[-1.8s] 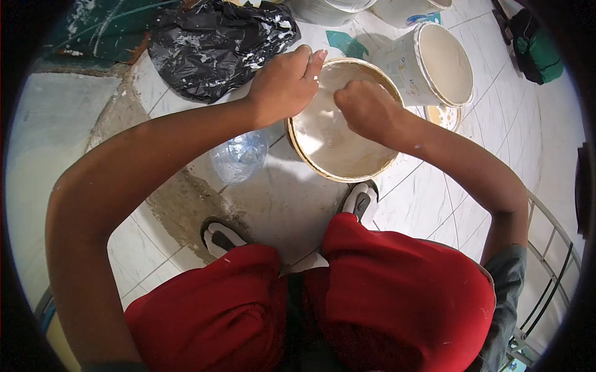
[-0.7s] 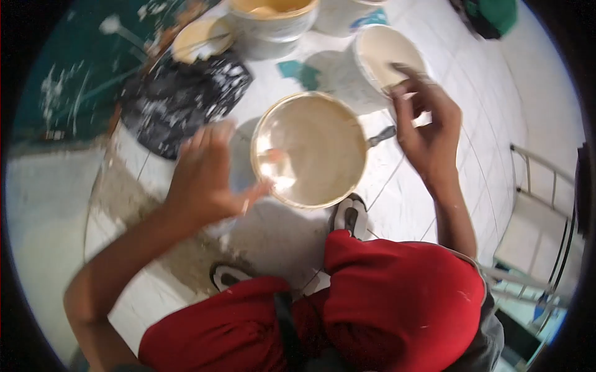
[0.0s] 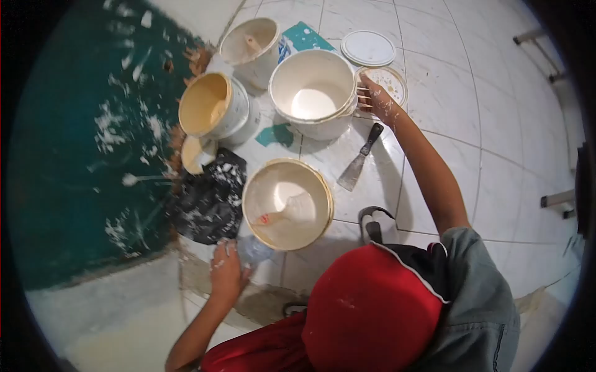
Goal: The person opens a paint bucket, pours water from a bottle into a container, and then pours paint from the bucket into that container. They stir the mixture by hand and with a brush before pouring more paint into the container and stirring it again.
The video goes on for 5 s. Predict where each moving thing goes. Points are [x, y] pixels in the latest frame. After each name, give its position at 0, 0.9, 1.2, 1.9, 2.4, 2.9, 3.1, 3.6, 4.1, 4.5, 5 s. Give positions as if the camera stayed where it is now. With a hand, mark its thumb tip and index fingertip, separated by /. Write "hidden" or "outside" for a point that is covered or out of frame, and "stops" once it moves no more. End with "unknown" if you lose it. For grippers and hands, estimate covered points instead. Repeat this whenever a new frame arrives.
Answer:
white paint bucket with blue label: [315, 92] [313, 92] [313, 92] [315, 90] [300, 107] [297, 116] [295, 109] [289, 116] [292, 102] [288, 131] [274, 165]
left hand: [246, 265]/[232, 239] [271, 80]/[255, 81] [318, 33]/[313, 48] [330, 26]/[317, 49] [302, 48]/[293, 61] [295, 63]/[283, 71] [295, 54]/[283, 60] [306, 63]/[297, 63] [292, 35]/[286, 42] [254, 45]/[244, 71] [218, 104]/[224, 109]
right hand: [361, 72]/[352, 86] [371, 69]/[346, 82] [366, 87]/[355, 101] [364, 90]/[351, 108] [348, 79]/[333, 98] [337, 78]/[326, 94] [338, 76]/[330, 93] [336, 76]/[327, 96] [351, 36]/[336, 59] [343, 21]/[328, 59] [333, 20]/[333, 52]

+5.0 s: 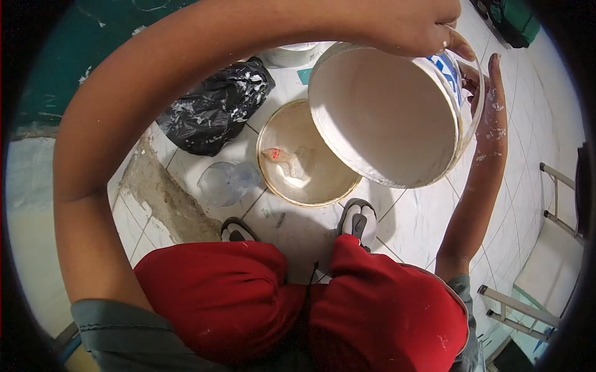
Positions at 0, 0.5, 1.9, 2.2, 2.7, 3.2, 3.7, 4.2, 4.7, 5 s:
white paint bucket with blue label: [387, 112] [395, 114] [399, 118] [398, 120] [395, 123] stops
left hand: [457, 32]/[427, 32] [449, 39]/[430, 34] [439, 56]/[411, 52] [430, 58]/[411, 55] [427, 72]/[409, 64] [435, 83]/[404, 67] [424, 81]/[398, 68] [422, 80]/[402, 67] [408, 69]/[402, 71] [402, 85]/[406, 79]
right hand: [496, 61]/[455, 67] [498, 58]/[464, 61] [504, 61]/[475, 61] [505, 64]/[477, 60] stops

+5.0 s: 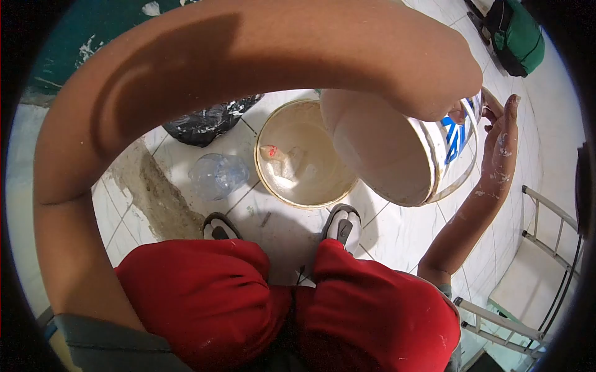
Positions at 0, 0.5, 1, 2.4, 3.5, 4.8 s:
white paint bucket with blue label: [402, 139] [392, 134] [389, 128] [380, 121] [403, 120] [388, 126]
left hand: [424, 103]/[426, 98] [407, 92]/[408, 81] [410, 91]/[408, 79] [420, 88]/[409, 77] [466, 86]/[450, 66] [428, 94]/[420, 87]
right hand: [513, 97]/[483, 90] [509, 93]/[481, 87] [505, 87]/[477, 83] unknown

